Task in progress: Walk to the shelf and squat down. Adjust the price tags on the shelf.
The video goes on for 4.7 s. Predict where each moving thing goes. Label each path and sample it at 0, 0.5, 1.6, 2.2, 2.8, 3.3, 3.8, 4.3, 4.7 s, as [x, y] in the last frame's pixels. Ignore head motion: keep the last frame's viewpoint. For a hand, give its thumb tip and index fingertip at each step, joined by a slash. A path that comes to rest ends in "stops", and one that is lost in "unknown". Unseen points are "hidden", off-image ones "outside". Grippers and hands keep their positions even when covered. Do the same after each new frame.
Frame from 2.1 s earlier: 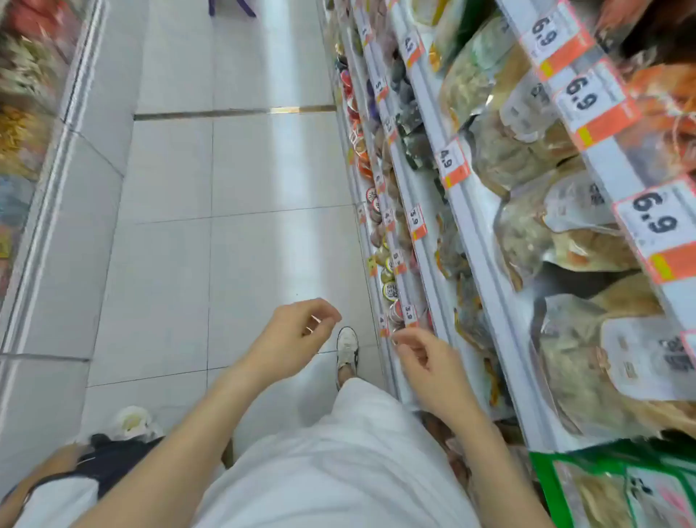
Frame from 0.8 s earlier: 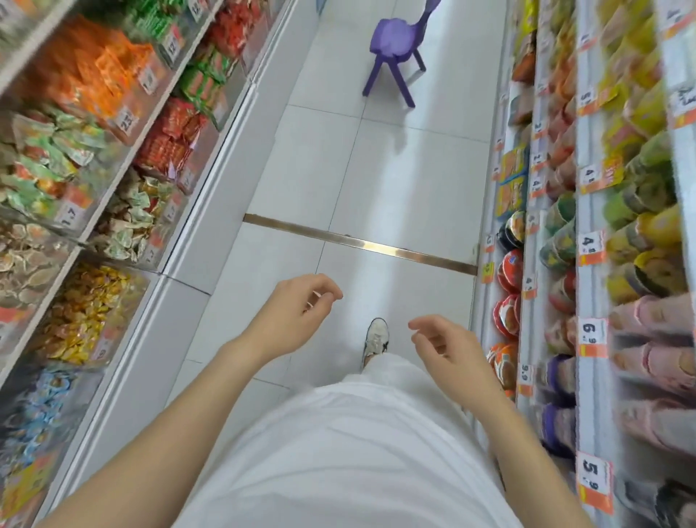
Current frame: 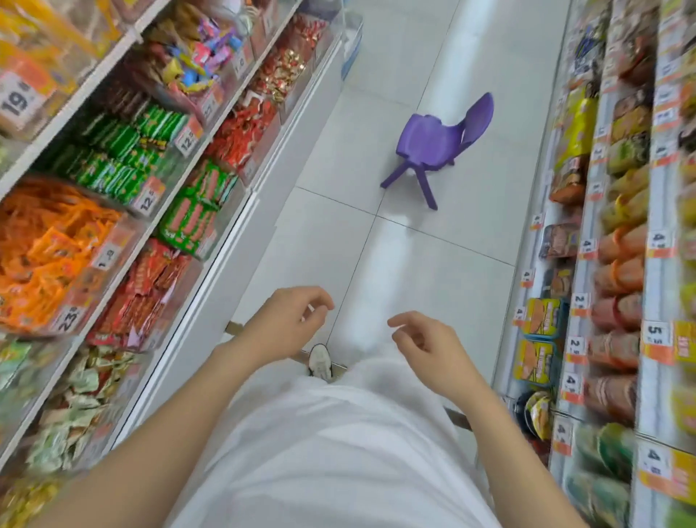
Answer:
clear bin of mostly red candies: [308, 33] [308, 33] [308, 33] [308, 33] [308, 33] [311, 24] [324, 25] stops
left hand: [322, 309]/[331, 312] [359, 98]/[365, 101] outside [313, 29]/[315, 27] [332, 55]/[322, 44] [314, 59]/[314, 53] [329, 57]/[329, 52] [298, 102]/[293, 90] [294, 100]/[294, 88]
right hand: [403, 334]/[390, 327] [440, 127]/[429, 124] outside [316, 21]/[313, 26] [327, 39]/[322, 37] [328, 32]/[328, 31] [341, 34]/[337, 35] [308, 74]/[298, 71] [306, 72]/[307, 72]

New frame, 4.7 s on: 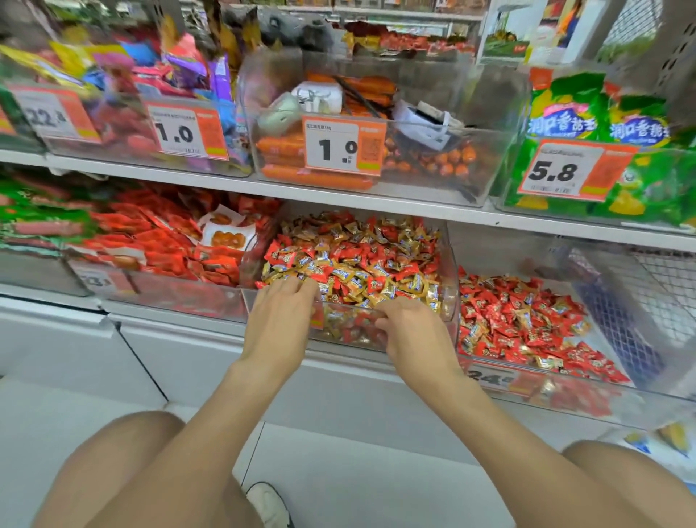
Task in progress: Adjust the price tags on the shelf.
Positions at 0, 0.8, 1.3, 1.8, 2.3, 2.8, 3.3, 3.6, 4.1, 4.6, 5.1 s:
clear bin of gold and red candies: [353, 278] [342, 292] stops
gold wrapped candy: hidden hidden hidden hidden hidden [581, 397] [536, 419] [528, 403] [533, 392] [532, 395] [540, 373]
left hand: [291, 319]/[311, 304] [386, 344]/[368, 346] [456, 350]/[459, 344] [471, 363]/[472, 359] [485, 380]/[481, 348] [485, 392]/[468, 370] [530, 418]/[539, 407] [514, 407]/[502, 398] [485, 400]/[463, 385] [472, 394]/[472, 401] [480, 402]/[463, 380]
right hand: [394, 328]/[384, 327] [442, 309]/[431, 288] [550, 342]/[553, 353] [548, 363]/[546, 368] [539, 352]/[566, 361] [582, 422]/[608, 433] [547, 423]/[557, 448] [533, 411]/[527, 414] [533, 394]/[537, 398] [537, 400]/[533, 405] [542, 379]/[549, 388]

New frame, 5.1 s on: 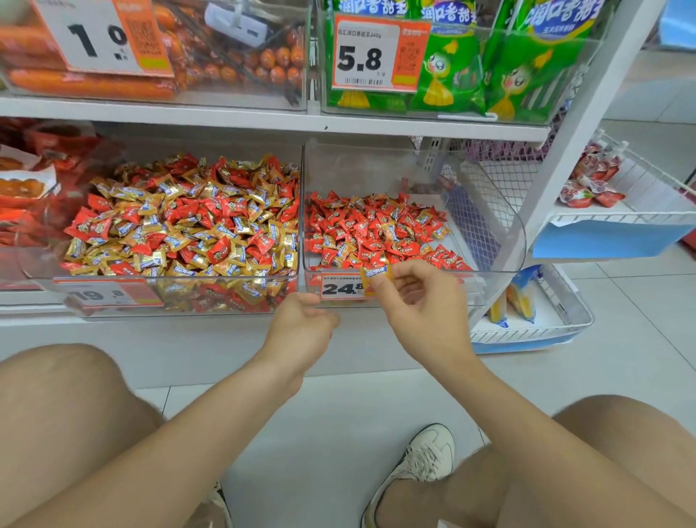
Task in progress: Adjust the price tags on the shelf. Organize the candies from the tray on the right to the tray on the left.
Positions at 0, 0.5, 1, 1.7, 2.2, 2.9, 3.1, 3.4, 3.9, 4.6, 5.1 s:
19.8 price tag: [109, 293] [109, 293] [109, 293] [109, 293] [124, 294] [114, 297] [104, 294] stops
gold wrapped candy: [376, 271] [389, 226] hidden hidden hidden hidden hidden hidden hidden hidden hidden
red wrapped candy: hidden hidden [340, 224] [183, 305] [172, 300] [157, 295] [165, 264] [262, 253] stops
handful of red candies: hidden hidden hidden hidden hidden hidden hidden hidden hidden [417, 256] [427, 246]
left hand: [335, 311]/[322, 295] [324, 266]/[326, 264] [334, 275]/[328, 251] [171, 335]/[133, 285] [80, 307]/[69, 297] [67, 309]/[58, 303] [95, 318]/[63, 305] [181, 280]/[181, 278] [373, 273]/[373, 275] [375, 273]/[393, 246] [390, 256]/[388, 248]
right hand: [378, 277]/[384, 283] [408, 245]/[396, 242] [333, 226]/[337, 227] [160, 311]/[159, 310] [157, 313]/[160, 294] [135, 305]/[126, 294] [150, 273]/[137, 262] [270, 221]/[252, 220] [440, 247]/[428, 245] [422, 274]/[416, 252] [425, 249]/[427, 252]

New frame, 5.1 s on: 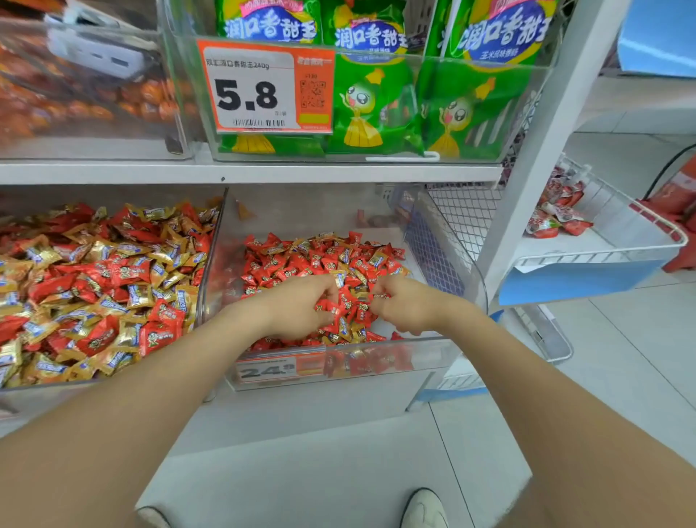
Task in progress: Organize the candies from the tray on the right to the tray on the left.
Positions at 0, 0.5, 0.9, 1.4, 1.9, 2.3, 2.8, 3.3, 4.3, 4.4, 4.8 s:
handful of red candies: [377, 299] [386, 276] [314, 259] [140, 270] hidden hidden hidden hidden hidden hidden hidden
handful of red candies: [327, 305] [323, 311] [234, 252] [117, 271] hidden hidden hidden hidden hidden hidden hidden
handful of red candies: hidden hidden hidden hidden hidden [370, 311] [387, 302] [398, 300] [383, 302] [384, 301] [391, 296]
handful of red candies: hidden hidden hidden hidden hidden hidden [320, 299] [317, 294] [325, 309] [319, 308] [335, 303]
left hand: [333, 314]/[332, 305] [332, 347]/[331, 325] [234, 252]/[248, 244] [123, 282]/[123, 248] [263, 326]/[289, 317] [285, 333]/[295, 316] [305, 314]/[332, 291] [297, 290]/[331, 286] [325, 324]/[313, 315] [329, 320]/[317, 304] [352, 338]/[336, 302]
right hand: [376, 303]/[377, 306] [373, 278]/[381, 289] [283, 256]/[292, 272] [156, 252]/[122, 246] [385, 321]/[403, 322] [369, 351]/[363, 316] [383, 318]/[380, 307] [387, 300]/[386, 300] [378, 322]/[382, 310] [378, 312]/[384, 309] [399, 309]/[395, 309]

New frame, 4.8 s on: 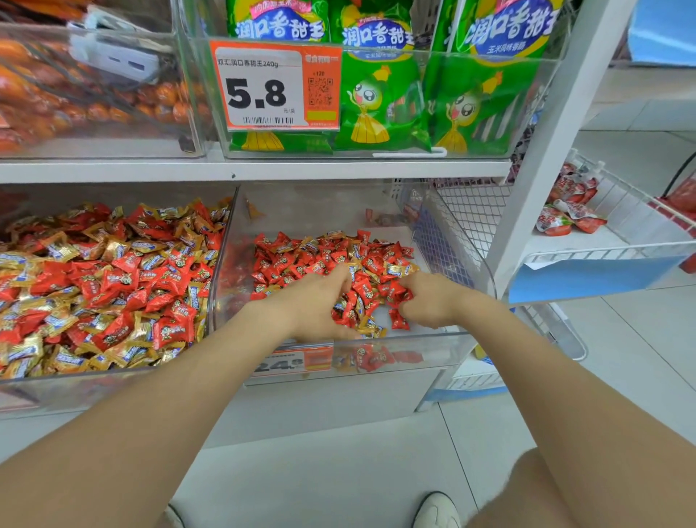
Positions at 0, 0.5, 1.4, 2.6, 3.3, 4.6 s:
handful of red candies: [399, 294] [391, 300] [173, 232] hidden hidden hidden
handful of red candies: [343, 299] [347, 313] [138, 233] hidden hidden hidden
handful of red candies: hidden hidden hidden hidden [396, 283] [406, 270]
left hand: [360, 335]/[344, 299] [352, 334]/[342, 312] [145, 239]/[140, 227] [343, 334]/[352, 321] [378, 355]/[362, 338] [363, 310]/[371, 297]
right hand: [407, 306]/[403, 306] [392, 312]/[393, 309] [200, 249]/[165, 227] [381, 335]/[398, 327] [412, 290]/[399, 291] [418, 264]/[428, 277]

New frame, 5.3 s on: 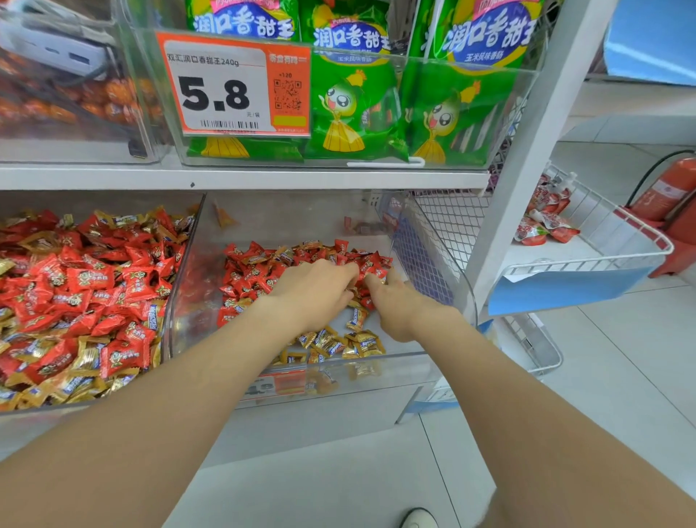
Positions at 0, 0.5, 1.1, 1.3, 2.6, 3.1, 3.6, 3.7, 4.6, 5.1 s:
handful of red candies: [372, 281] [365, 294] [264, 265] [159, 247] hidden hidden hidden hidden hidden hidden
handful of red candies: [350, 283] [298, 274] [187, 255] [82, 256] hidden hidden hidden hidden hidden hidden
handful of red candies: hidden hidden hidden hidden hidden hidden [343, 279] [342, 276] [346, 297] [358, 287]
left hand: [348, 287]/[348, 280] [334, 294]/[331, 294] [211, 243]/[187, 278] [101, 248]/[72, 273] [288, 303]/[252, 275] [279, 263]/[265, 261] [275, 293]/[289, 275] [281, 304]/[298, 277] [307, 286]/[294, 293] [305, 279]/[283, 292]
right hand: [399, 312]/[373, 285] [381, 314]/[372, 303] [254, 264]/[271, 295] [144, 250]/[174, 281] [375, 288]/[373, 294] [292, 315]/[282, 256] [344, 307]/[326, 269] [349, 302]/[325, 270] [328, 312]/[343, 310] [328, 301]/[364, 304]

